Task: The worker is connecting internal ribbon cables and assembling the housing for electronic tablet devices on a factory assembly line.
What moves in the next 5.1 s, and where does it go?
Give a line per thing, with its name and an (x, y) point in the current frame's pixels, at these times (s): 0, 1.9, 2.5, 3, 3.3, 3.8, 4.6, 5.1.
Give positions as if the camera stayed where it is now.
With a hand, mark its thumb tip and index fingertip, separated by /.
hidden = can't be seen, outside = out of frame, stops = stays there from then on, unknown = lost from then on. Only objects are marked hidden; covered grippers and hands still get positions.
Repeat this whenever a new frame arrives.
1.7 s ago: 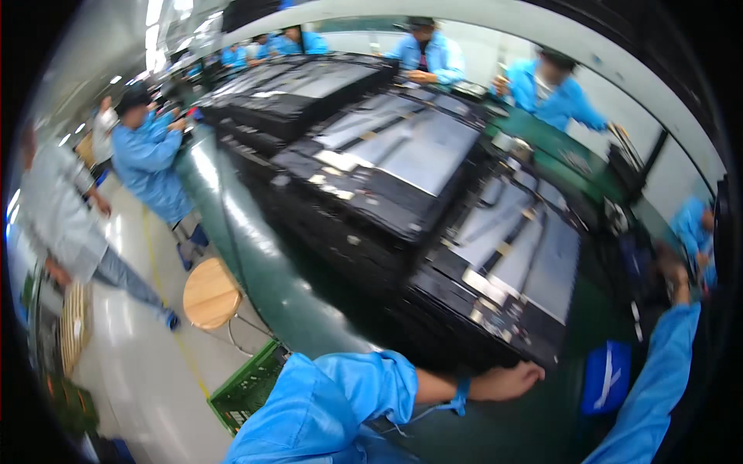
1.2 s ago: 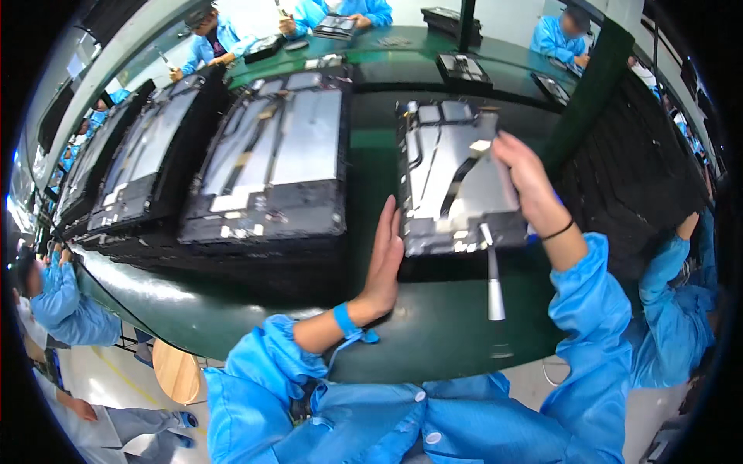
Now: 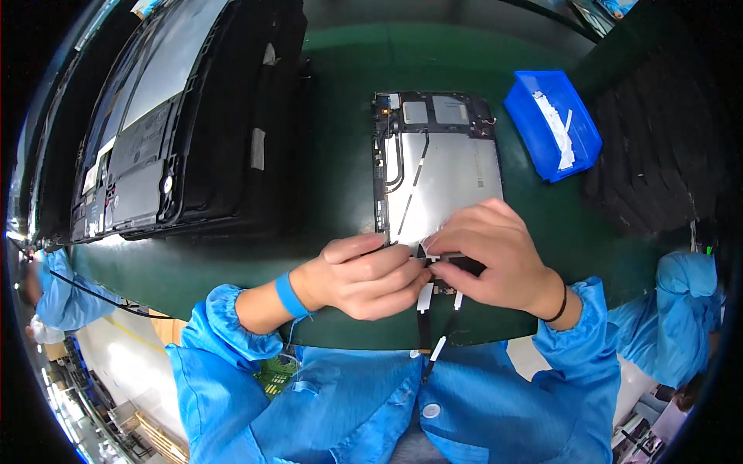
white adhesive backing strip: (448, 325) (444, 345) (457, 333) hidden hidden hidden hidden hidden
left hand: (410, 271)/(414, 273) (436, 283)/(455, 282) (448, 298)/(454, 297) (458, 212)/(447, 207) (457, 212)/(445, 206) (459, 216)/(444, 209) (455, 216)/(439, 209) (450, 218)/(449, 157)
right hand: (440, 266)/(440, 252) (462, 280)/(462, 272) (473, 267)/(476, 262) (546, 191)/(547, 177) (471, 274)/(472, 265) (467, 271)/(469, 265) (466, 270)/(470, 264) (467, 265)/(471, 263)

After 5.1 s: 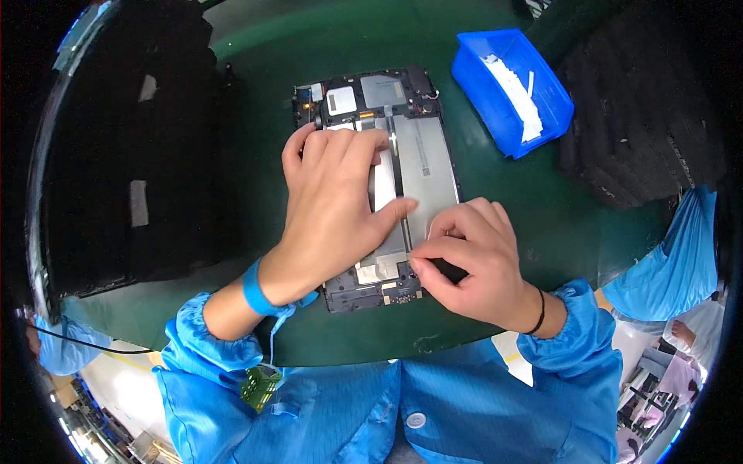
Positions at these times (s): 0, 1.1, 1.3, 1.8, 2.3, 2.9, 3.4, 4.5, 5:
open tablet housing with silver panel: (381, 186) outside (67, 103) (61, 114) (61, 114) (61, 114) (61, 114) (61, 114) hidden
open tablet housing with silver panel: hidden hidden hidden outside (483, 14) (474, 24) outside (372, 179) (404, 187)
white adhesive backing strip: hidden hidden hidden hidden hidden hidden outside (436, 329) (436, 329)
left hand: (397, 211)/(385, 143) (338, 196)/(343, 168) (340, 194)/(344, 161) (337, 209)/(340, 178) (343, 224)/(356, 208) (342, 219)/(352, 208) (332, 206)/(344, 190) (348, 228)/(329, 181) (333, 226)/(320, 212)

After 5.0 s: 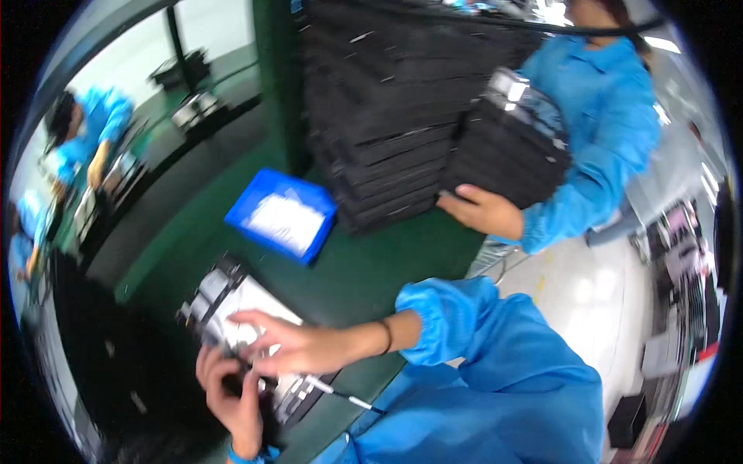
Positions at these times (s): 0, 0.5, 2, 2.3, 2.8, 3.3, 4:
left hand: (254, 374)/(240, 371) (269, 395)/(275, 398) (259, 348)/(250, 347) (260, 350)/(251, 348) (253, 359)/(245, 345) (307, 391)/(314, 383) (276, 342)/(271, 345)
right hand: (261, 368)/(230, 320) (276, 394)/(270, 386) (331, 388)/(298, 385) (327, 396)/(295, 387) (340, 367)/(309, 374) (320, 365)/(304, 364) (297, 216)/(292, 211)

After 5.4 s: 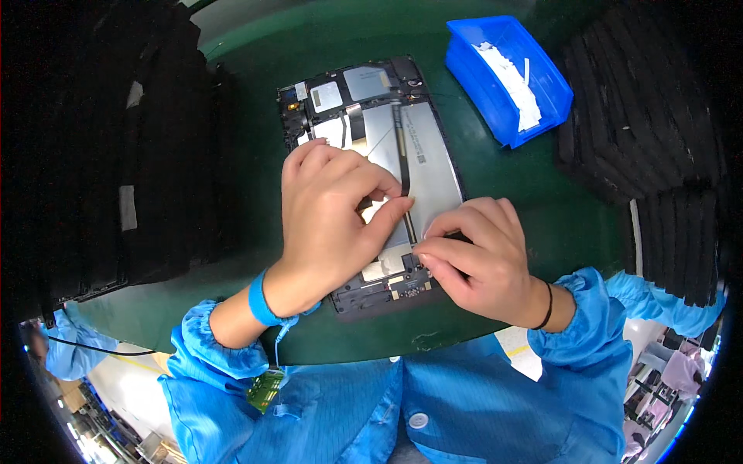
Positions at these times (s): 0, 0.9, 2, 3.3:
open tablet housing with silver panel: (374, 186) (370, 187) (390, 171) (379, 164)
left hand: (398, 204)/(380, 202) (395, 206)/(376, 200) (382, 229)/(370, 197) (363, 232)/(364, 175)
right hand: (429, 259)/(430, 252) (429, 261)/(429, 256) (400, 252)/(409, 252) (387, 223)/(393, 222)

